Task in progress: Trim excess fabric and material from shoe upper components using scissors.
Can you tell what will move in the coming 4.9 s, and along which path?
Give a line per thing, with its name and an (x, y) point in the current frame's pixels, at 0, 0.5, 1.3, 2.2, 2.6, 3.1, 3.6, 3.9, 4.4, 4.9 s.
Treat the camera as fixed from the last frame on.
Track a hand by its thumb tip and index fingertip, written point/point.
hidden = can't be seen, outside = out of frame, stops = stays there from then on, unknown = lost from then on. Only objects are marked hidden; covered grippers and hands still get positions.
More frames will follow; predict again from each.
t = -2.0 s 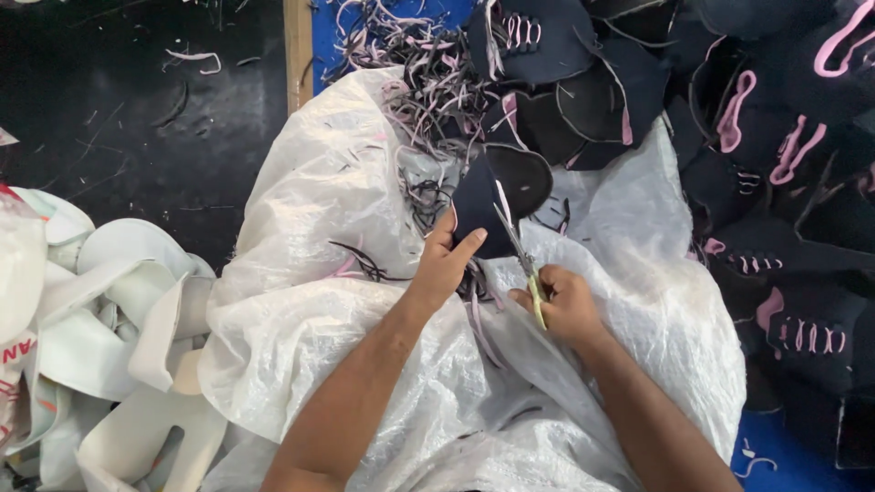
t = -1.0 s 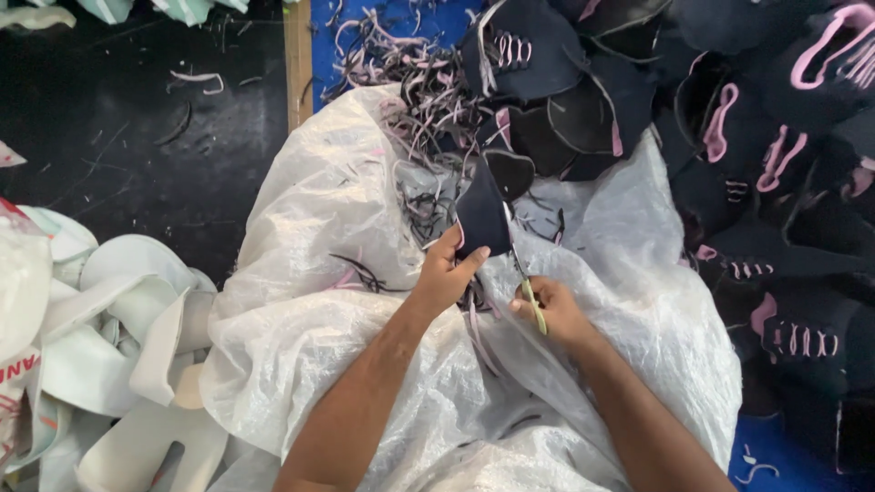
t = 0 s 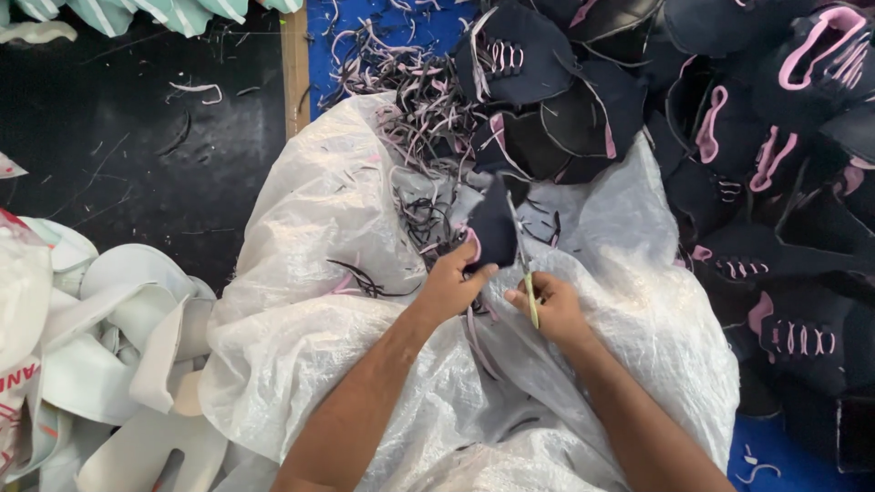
scissors with yellow-green handles: (525, 269) (538, 250) (574, 259) (524, 268) (520, 272) (513, 272) (512, 280) (525, 272) (519, 272) (523, 285)
navy shoe upper with pink lining and laces: (492, 225) (482, 209) (500, 286) (455, 267) (443, 263) (465, 277) (467, 276) (453, 267) (453, 260) (461, 297)
left hand: (495, 268)/(492, 241) (429, 237)/(436, 221) (457, 244)/(475, 253) (470, 267)/(473, 243) (437, 245)/(429, 222) (451, 250)/(448, 231) (455, 246)/(456, 238) (456, 236)/(458, 245) (466, 246)/(466, 264) (473, 292)/(483, 288)
right hand: (508, 295)/(521, 300) (515, 283)/(522, 293) (534, 276)/(548, 262) (515, 299)/(524, 293) (525, 300)/(541, 273) (528, 296)/(535, 288) (520, 303)/(540, 302) (515, 304)/(541, 301) (526, 300)/(533, 298) (511, 308)/(541, 301)

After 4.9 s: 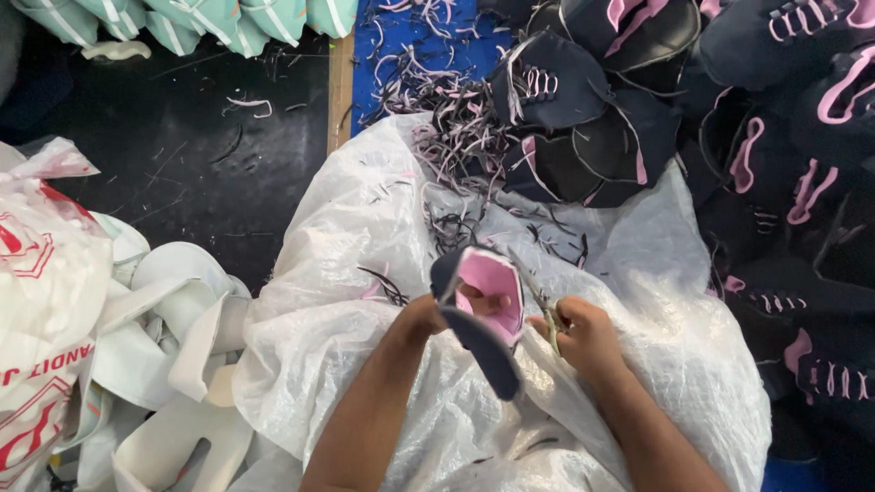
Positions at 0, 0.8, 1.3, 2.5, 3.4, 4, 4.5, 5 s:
scissors with yellow-green handles: (543, 303) (551, 323) (555, 333) (555, 330) (526, 304) (527, 301) (523, 304) (531, 315)
navy shoe upper with pink lining and laces: (481, 312) (559, 308) (535, 284) (532, 286) (454, 248) (460, 252) (487, 275) (493, 279)
left hand: (493, 308)/(504, 304) (523, 313)/(519, 250) (490, 258)/(499, 262) (489, 259)/(508, 263) (409, 232)/(436, 222) (454, 250)/(473, 244) (475, 253)/(492, 251) (481, 254)/(502, 256)
right hand: (530, 325)/(560, 320) (523, 325)/(527, 296) (541, 322)/(536, 313) (537, 318)/(532, 326) (523, 350)/(540, 324) (518, 338)/(531, 339) (511, 339)/(529, 337) (514, 334)/(515, 331)

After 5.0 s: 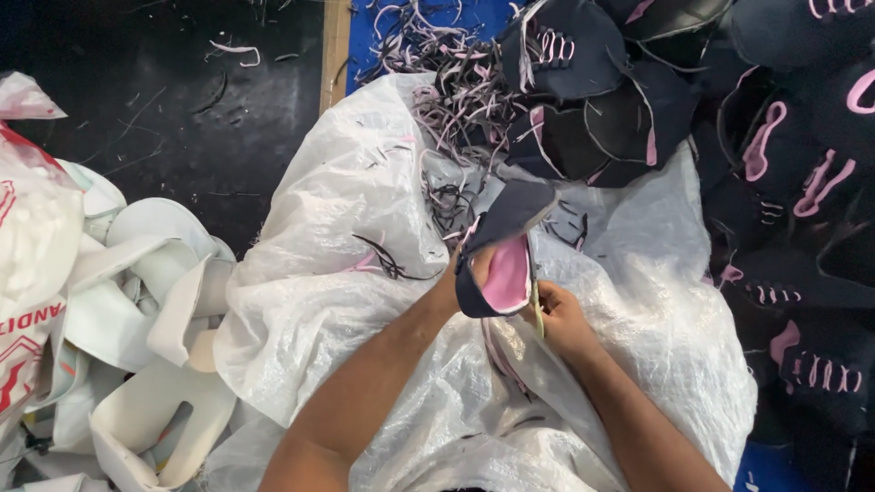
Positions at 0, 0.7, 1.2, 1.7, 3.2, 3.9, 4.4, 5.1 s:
scissors with yellow-green handles: (535, 290) (542, 305) (540, 283) (541, 276) (590, 254) (654, 245) (572, 255) (544, 285)
navy shoe upper with pink lining and laces: (499, 250) (517, 252) (476, 227) (441, 211) (502, 218) (570, 253) (500, 257) (493, 251)
left hand: (490, 224)/(510, 228) (460, 218)/(477, 209) (426, 203)/(445, 187) (453, 204)/(473, 197) (506, 240)/(503, 247) (506, 280)/(525, 231) (499, 230)/(495, 222) (491, 225)/(489, 215)
right hand: (516, 307)/(517, 304) (520, 302)/(544, 289) (519, 310)/(548, 296) (525, 299)/(539, 309) (560, 276)/(568, 271) (600, 271)/(593, 247) (550, 291)/(550, 286) (553, 330)/(534, 320)

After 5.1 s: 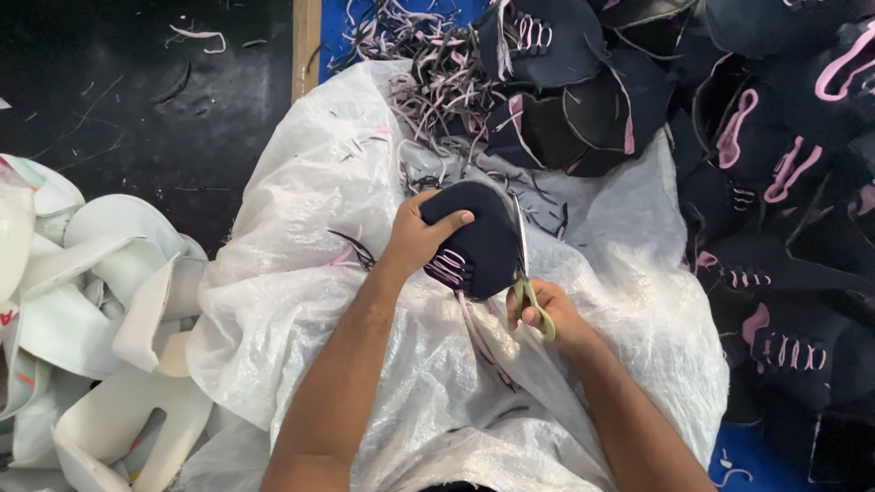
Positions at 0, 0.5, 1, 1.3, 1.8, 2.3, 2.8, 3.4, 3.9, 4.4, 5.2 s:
scissors with yellow-green handles: (522, 273) (523, 274) (524, 271) (526, 274) (529, 278) (533, 285) (571, 241) (596, 226) (562, 241) (558, 242) (544, 242)
navy shoe upper with pink lining and laces: (472, 241) (472, 241) (473, 251) (474, 261) (476, 272) (474, 289) (485, 299) (531, 256) (506, 292) (505, 294) (483, 249)
left hand: (469, 214)/(467, 205) (470, 217)/(465, 206) (476, 232)/(472, 220) (480, 248)/(477, 231) (483, 263)/(479, 247) (481, 281)/(479, 266) (502, 298)/(496, 272) (510, 241)/(495, 219) (510, 256)/(488, 253) (519, 282)/(507, 258) (506, 254)/(469, 215)
right hand: (532, 317)/(512, 309) (523, 309)/(517, 316) (518, 308)/(523, 316) (532, 315)/(529, 326) (551, 315)/(540, 334) (563, 319)/(557, 336) (555, 276)/(550, 286) (568, 253)/(559, 248) (534, 279)/(527, 274) (532, 279)/(531, 276) (520, 281)/(520, 280)

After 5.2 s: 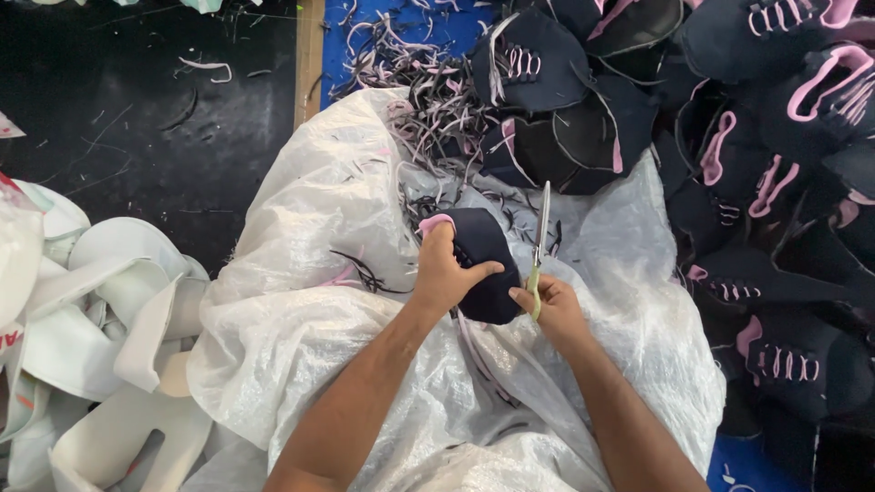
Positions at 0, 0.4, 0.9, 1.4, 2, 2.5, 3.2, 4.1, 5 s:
scissors with yellow-green handles: (537, 256) (527, 262) (532, 258) (509, 283) (504, 284) (508, 288) (510, 288) (517, 287) (518, 294)
navy shoe upper with pink lining and laces: (477, 264) (477, 266) (473, 253) (454, 234) (446, 232) (449, 232) (455, 234) (470, 243) (476, 246)
left hand: (500, 268)/(463, 230) (498, 267)/(460, 236) (491, 251)/(457, 220) (464, 226)/(438, 197) (460, 223)/(433, 195) (466, 227)/(436, 197) (477, 238)/(437, 201) (480, 235)/(455, 210) (489, 242)/(465, 217)
right hand: (515, 294)/(516, 293) (510, 295)/(508, 295) (513, 296)/(509, 295) (523, 329)/(498, 319) (506, 326)/(510, 333) (507, 325)/(506, 330) (501, 320)/(506, 326) (508, 314)/(510, 323) (508, 322)/(502, 312)

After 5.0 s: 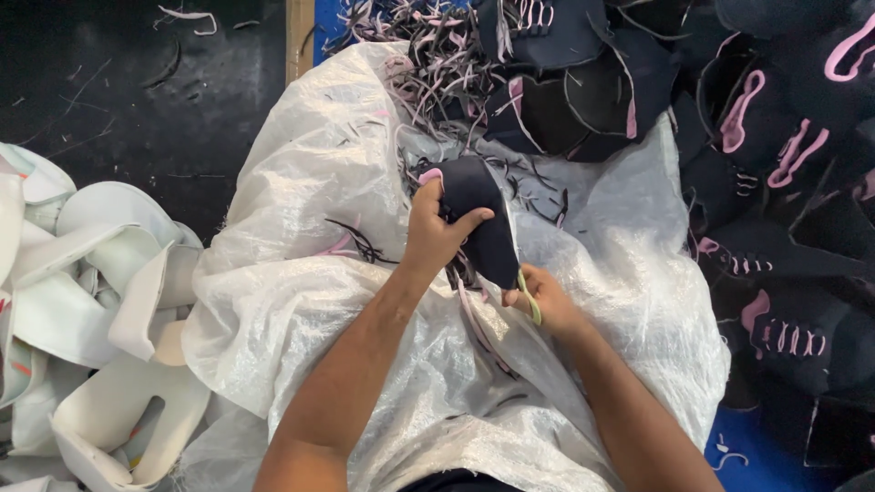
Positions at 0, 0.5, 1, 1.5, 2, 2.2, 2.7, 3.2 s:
scissors with yellow-green handles: (520, 269) (527, 259) (522, 255) (513, 262) (526, 247) (540, 247) (581, 228) (534, 226)
navy shoe upper with pink lining and laces: (479, 219) (489, 229) (483, 228) (449, 190) (442, 194) (471, 221) (492, 237) (461, 198)
left hand: (492, 215)/(468, 188) (499, 230)/(470, 195) (496, 224)/(469, 194) (446, 174)/(428, 156) (417, 169)/(418, 163) (409, 176)/(460, 166) (434, 182)/(477, 185) (386, 171)/(434, 164)
right hand: (509, 297)/(503, 287) (519, 287)/(509, 284) (512, 284)/(511, 287) (519, 305)/(510, 298) (510, 282)/(517, 291) (521, 267)/(519, 272) (551, 241)/(553, 243) (523, 260)/(543, 256)

